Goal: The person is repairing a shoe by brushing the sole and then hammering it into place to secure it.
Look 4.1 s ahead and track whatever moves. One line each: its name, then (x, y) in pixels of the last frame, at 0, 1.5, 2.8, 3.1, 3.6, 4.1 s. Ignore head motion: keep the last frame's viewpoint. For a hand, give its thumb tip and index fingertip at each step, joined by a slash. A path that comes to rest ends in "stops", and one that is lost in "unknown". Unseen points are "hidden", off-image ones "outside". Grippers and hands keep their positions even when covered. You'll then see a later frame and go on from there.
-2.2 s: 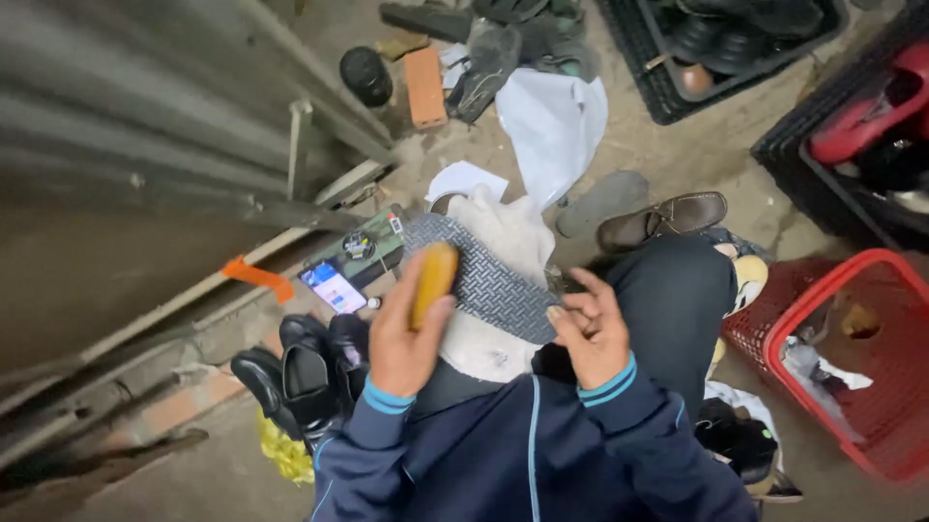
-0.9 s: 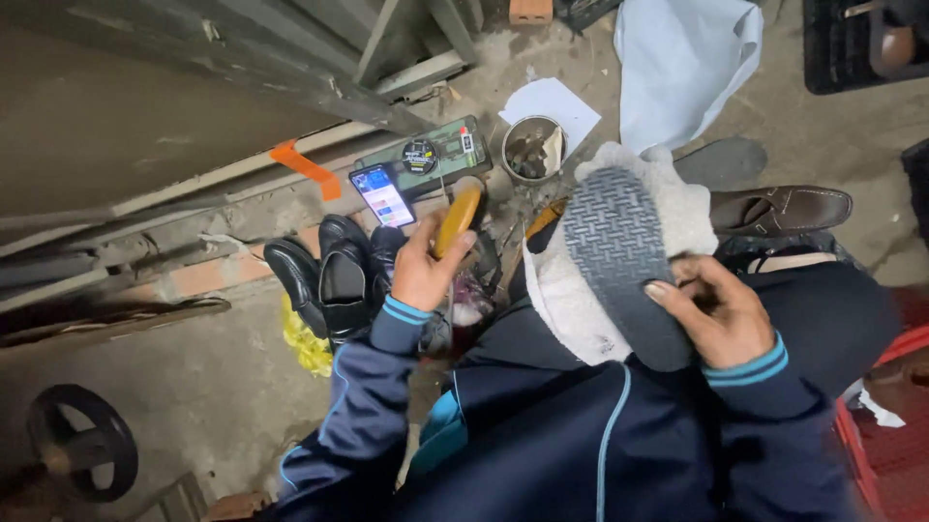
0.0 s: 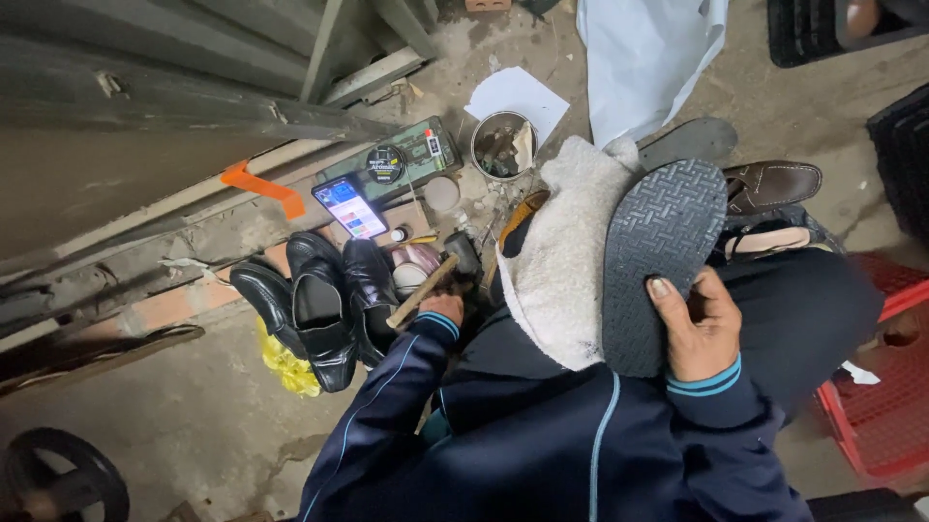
sandal with dark patterned rubber sole: (658, 261) (643, 205) (643, 234) (627, 275) (642, 292) (680, 304)
hammer with dark head and wooden handle: (441, 273) (596, 341) (614, 287) (554, 270) (536, 261) (553, 238)
left hand: (460, 306)/(454, 309) (564, 341)/(568, 338) (568, 287)/(573, 246) (522, 283)/(511, 294) (515, 270)/(516, 258) (530, 252)/(525, 277)
right hand: (654, 279)/(661, 276) (641, 220)/(656, 240) (653, 244)/(711, 205) (634, 286)/(669, 222) (647, 305)/(681, 235) (680, 318)/(687, 238)

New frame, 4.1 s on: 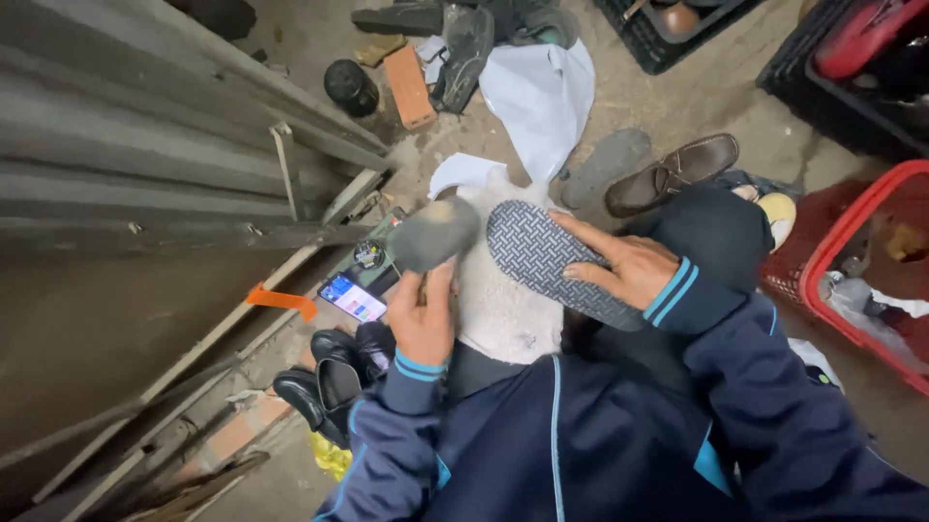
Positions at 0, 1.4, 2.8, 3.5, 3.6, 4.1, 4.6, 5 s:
sandal with dark patterned rubber sole: (563, 265) (589, 272) (542, 213) (521, 228) (524, 233) (533, 268) (535, 273) (535, 280)
hammer with dark head and wooden handle: (433, 242) (495, 269) (439, 273) (473, 263) (468, 263) (445, 259) (479, 277) (465, 290)
left hand: (445, 266)/(450, 288) (487, 288)/(477, 262) (460, 286)/(433, 252) (480, 277)/(453, 236) (481, 279)/(456, 239) (465, 279)/(416, 226) (501, 287)/(464, 235) (487, 299)/(463, 258)
right hand: (562, 275)/(550, 216) (579, 301)/(550, 313) (529, 227)/(554, 209) (525, 222)/(535, 173) (526, 224)/(533, 173) (528, 247)/(530, 205) (534, 258)/(532, 216) (533, 267)/(532, 224)

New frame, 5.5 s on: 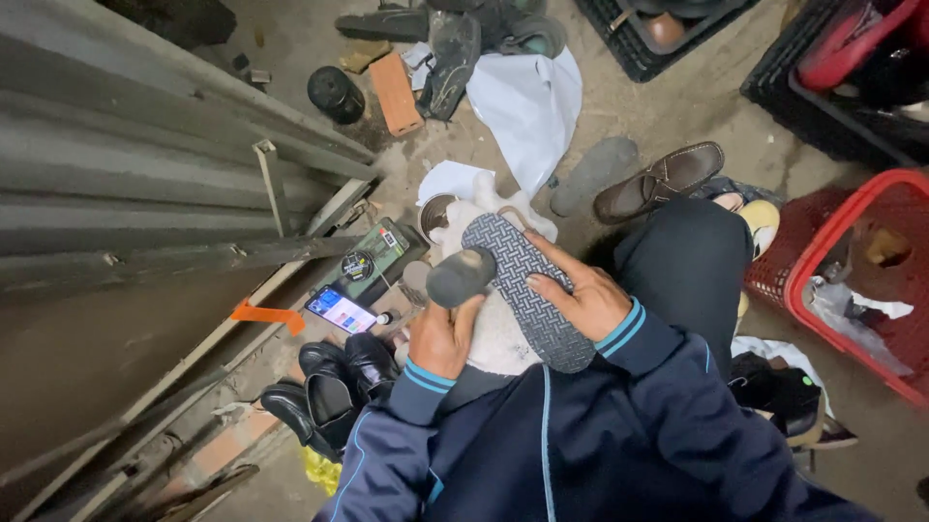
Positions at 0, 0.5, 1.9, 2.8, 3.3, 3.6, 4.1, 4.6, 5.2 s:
sandal with dark patterned rubber sole: (530, 290) (533, 293) (526, 280) (606, 198) (713, 164) (703, 162) (686, 153) (680, 158) (671, 161)
hammer with dark head and wooden handle: (459, 283) (458, 274) (432, 260) (421, 287) (385, 307) (387, 310) (392, 304) stops
left hand: (478, 300)/(458, 281) (480, 295)/(457, 263) (444, 277)/(431, 264) (457, 302)/(424, 271) (429, 313)/(407, 309) (430, 312)/(403, 295) (437, 303)/(414, 285) (435, 305)/(413, 286) (439, 300)/(417, 279)
right hand: (529, 277)/(524, 232) (528, 280)/(525, 236) (512, 262)/(499, 222) (619, 187)/(632, 138) (744, 156)/(763, 126) (732, 159)/(757, 130) (708, 151)/(731, 115) (701, 154)/(723, 117) (690, 153)/(708, 119)

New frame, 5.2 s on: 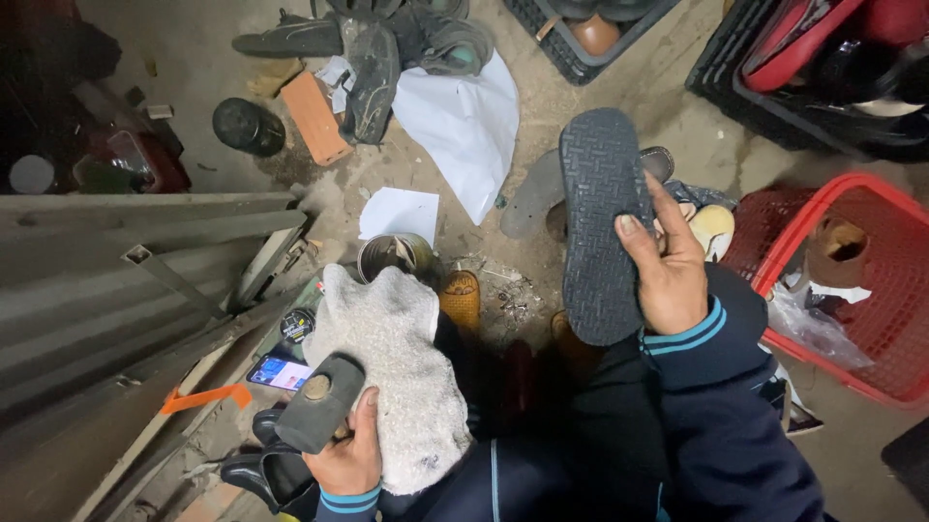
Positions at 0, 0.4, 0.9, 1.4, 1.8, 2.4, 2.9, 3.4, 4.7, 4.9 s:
sandal with dark patterned rubber sole: (605, 226) (547, 278) (474, 376) (491, 385) (483, 394) (479, 397) (477, 396) (474, 395) (473, 263) (469, 261)
hammer with dark head and wooden handle: (321, 406) (349, 392) (369, 377) (364, 366) (345, 335) (401, 339) (392, 350) (367, 338) (418, 387) (404, 379)
left hand: (374, 396)/(346, 375) (395, 382)/(371, 363) (392, 394)/(353, 351) (398, 381)/(374, 416) (370, 355)/(362, 384) (414, 368)/(389, 346) (407, 371)/(384, 396) (386, 361)/(376, 369) (421, 408)/(414, 403) (411, 404)/(398, 428)
right hand: (624, 222)/(640, 175) (557, 267)/(561, 215) (486, 364)/(469, 301) (480, 366)/(469, 313) (471, 377)/(457, 323) (456, 377)/(441, 319) (455, 380)/(443, 323) (466, 381)/(455, 325) (484, 270)/(519, 229) (476, 270)/(508, 239)

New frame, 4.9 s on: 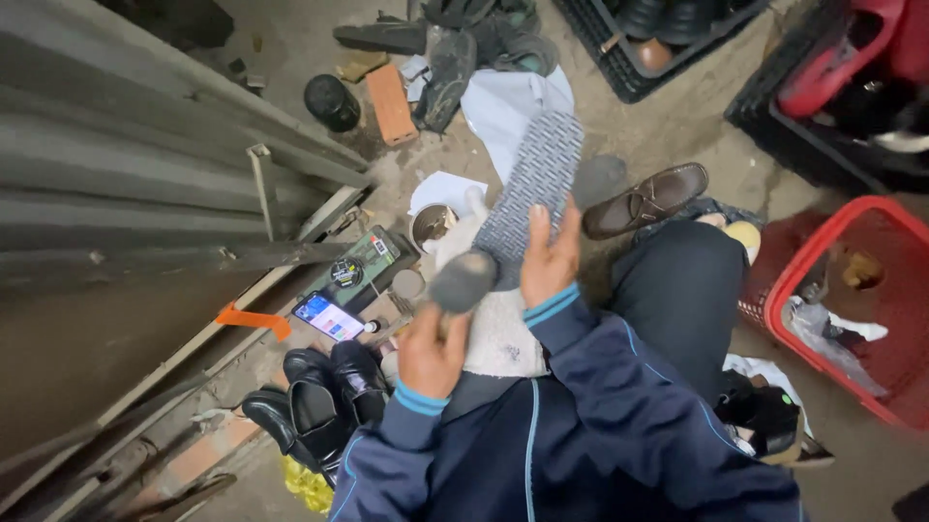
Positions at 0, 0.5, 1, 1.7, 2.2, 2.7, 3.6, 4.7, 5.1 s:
sandal with dark patterned rubber sole: (530, 200) (543, 197) (562, 259) (544, 273) (530, 281) (504, 234) (528, 218) (541, 224) (554, 233)
hammer with dark head and wooden handle: (460, 289) (455, 274) (453, 287) (460, 278) (461, 301) (444, 263) (443, 301) (437, 301) (467, 307)
left hand: (463, 309)/(447, 332) (448, 300)/(438, 278) (445, 313)/(452, 316) (453, 304)/(452, 286) (455, 322)/(464, 310) (439, 288)/(440, 317) (443, 326)/(445, 336) (437, 323)/(439, 313) (461, 330)/(448, 355)
right hand: (537, 205)/(566, 188) (563, 143)/(582, 130) (624, 257)/(646, 244) (564, 292)/(574, 268) (554, 300)/(567, 290) (513, 258)/(533, 251) (522, 254)/(536, 266) (581, 183)/(584, 169) (608, 204)/(609, 190)

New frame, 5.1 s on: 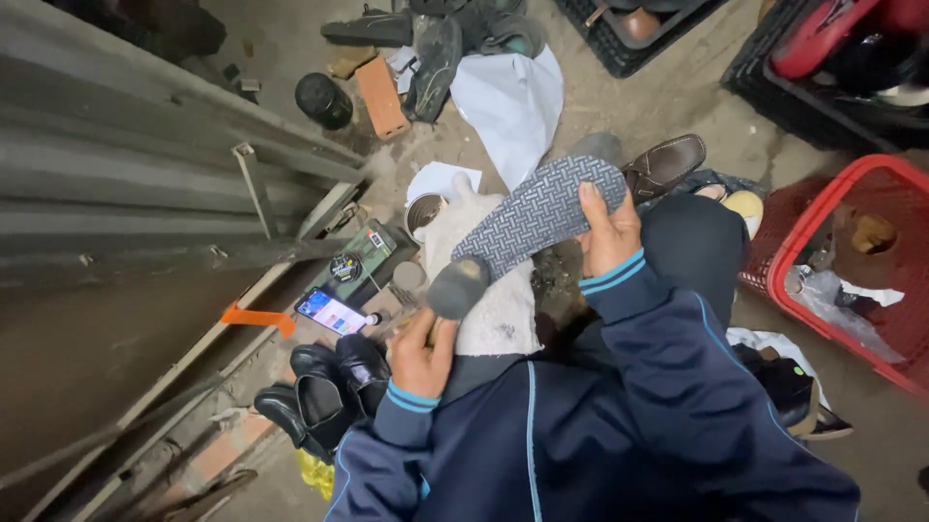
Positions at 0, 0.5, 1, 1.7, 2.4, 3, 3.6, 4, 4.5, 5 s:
sandal with dark patterned rubber sole: (537, 215) (528, 234) (508, 236) (483, 236) (482, 237) (460, 234) (479, 243) (486, 210) (498, 204) (485, 252)
hammer with dark head and wooden handle: (454, 294) (460, 306) (423, 291) (411, 302) (406, 319) (417, 307) (444, 291) (418, 302) (432, 308) (452, 314)
left hand: (448, 317)/(438, 343) (445, 332)/(434, 358) (424, 315)/(424, 292) (412, 323)/(411, 311) (412, 337)/(407, 317) (426, 326)/(423, 323) (440, 317)/(421, 344) (417, 327)/(419, 307) (431, 332)/(437, 335) (447, 341)/(433, 299)
right hand: (589, 181)/(590, 167) (575, 217)/(573, 204) (560, 229)/(564, 205) (501, 226)/(513, 201) (502, 228)/(495, 207) (494, 248)/(500, 224) (489, 236)/(509, 210) (496, 227)/(528, 206) (507, 227)/(547, 201) (480, 257)/(508, 247)

